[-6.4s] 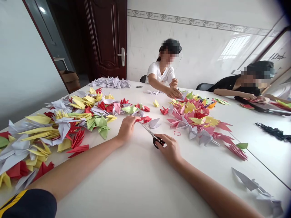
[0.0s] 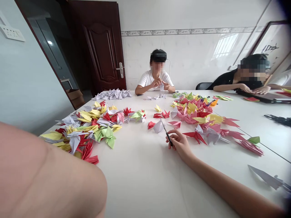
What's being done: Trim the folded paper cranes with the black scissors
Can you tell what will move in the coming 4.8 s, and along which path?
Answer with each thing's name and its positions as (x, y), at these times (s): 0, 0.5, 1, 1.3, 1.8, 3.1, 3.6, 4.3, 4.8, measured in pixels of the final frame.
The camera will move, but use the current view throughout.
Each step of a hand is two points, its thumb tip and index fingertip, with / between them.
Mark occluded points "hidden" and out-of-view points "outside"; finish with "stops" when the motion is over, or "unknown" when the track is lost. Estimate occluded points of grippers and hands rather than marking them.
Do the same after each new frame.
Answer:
black-handled scissors: (167, 135) (171, 133) (164, 136) (164, 137) (162, 140) (158, 147) (157, 146) (159, 143) (156, 145)
green paper crane: (109, 137) (109, 137) (109, 137) (110, 138) (117, 137) (141, 129) (142, 131) (138, 129) (136, 127)
right hand: (167, 137)/(168, 135) (170, 134)/(172, 134) (165, 141)/(167, 137) (165, 141)/(167, 138) (163, 144)/(164, 140) (159, 152)/(159, 148) (159, 151)/(159, 148) (161, 149)/(159, 140) (160, 152)/(157, 147)

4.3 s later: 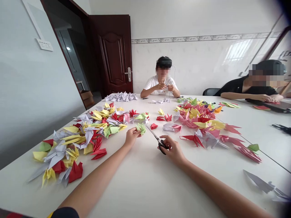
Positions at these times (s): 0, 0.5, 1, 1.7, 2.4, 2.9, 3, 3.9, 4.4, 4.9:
black-handled scissors: (159, 141) (156, 143) (156, 144) (158, 143) (158, 143) (177, 131) (180, 134) (171, 135) (167, 137) (172, 134)
green paper crane: (141, 128) (140, 127) (143, 128) (146, 134) (146, 134) (165, 128) (171, 132) (188, 131) stops
right hand: (160, 146)/(159, 139) (159, 149)/(157, 145) (158, 150)/(156, 142) (159, 148)/(157, 143) (157, 149)/(157, 144) (175, 130)/(174, 133) (182, 129)/(181, 133) (171, 135)/(174, 137) (165, 139)/(168, 135) (172, 134)/(172, 133)

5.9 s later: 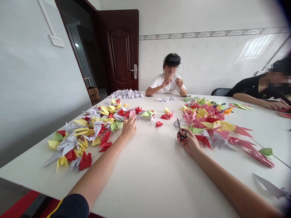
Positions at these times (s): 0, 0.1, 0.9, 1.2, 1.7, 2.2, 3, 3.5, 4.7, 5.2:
black-handled scissors: (181, 131) (181, 132) (180, 132) (179, 131) (179, 131) (180, 132) (179, 132) (176, 132) (171, 137) (170, 137)
pale lavender paper crane: hidden hidden hidden hidden hidden (133, 111) (154, 125) (153, 122) (158, 133) (156, 132)
left hand: (135, 126)/(138, 120) (133, 126)/(136, 117) (135, 127)/(136, 125) (136, 126)/(135, 120) (137, 126)/(135, 121) (134, 111)/(133, 111) (148, 129)/(153, 129) (149, 124)/(152, 124) (157, 135)/(158, 131) (156, 132)/(156, 132)
right hand: (180, 131)/(182, 130) (181, 131)/(182, 130) (180, 131)/(181, 130) (179, 131)/(181, 130) (179, 131)/(181, 130) (180, 131)/(181, 130) (179, 132)/(180, 131) (177, 133)/(177, 130) (171, 138)/(170, 136) (171, 138)/(169, 136)

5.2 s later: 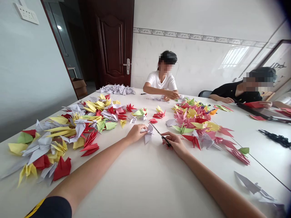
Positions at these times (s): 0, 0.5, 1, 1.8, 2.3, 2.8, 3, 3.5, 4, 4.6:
pale lavender paper crane: (148, 133) (144, 125) (143, 125) (144, 122) (145, 125) (146, 127) (146, 127) (145, 127) (144, 127) (146, 129)
left hand: (148, 132)/(147, 132) (143, 127)/(142, 128) (140, 125)/(141, 126) (144, 125)/(144, 126) (144, 128)/(146, 128) (143, 128)/(145, 128) (144, 128)/(145, 127) (141, 128)/(145, 123) stops
right hand: (163, 139)/(161, 136) (162, 143)/(160, 140) (160, 143)/(159, 141) (161, 142)/(160, 140) (161, 144)/(159, 141) (161, 146)/(159, 142) (161, 146)/(159, 142) (161, 145)/(158, 141) (162, 144)/(159, 141) (162, 143)/(161, 141)

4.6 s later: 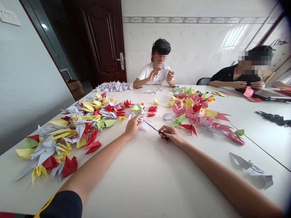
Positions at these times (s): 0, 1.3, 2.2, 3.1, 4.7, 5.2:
black-handled scissors: (160, 132) (160, 128) (158, 130) (175, 124) hidden (164, 124)
pale lavender paper crane: (144, 123) (142, 115) (140, 115) hidden hidden hidden
left hand: (139, 122)/(144, 118) (141, 119)/(140, 118) (140, 119)/(139, 117) (139, 115)/(138, 115) (154, 143)/(182, 137) (123, 136)/(125, 129)
right hand: (160, 134)/(159, 133) (160, 132)/(160, 128) (159, 134)/(158, 131) (173, 122)/(176, 121) unknown

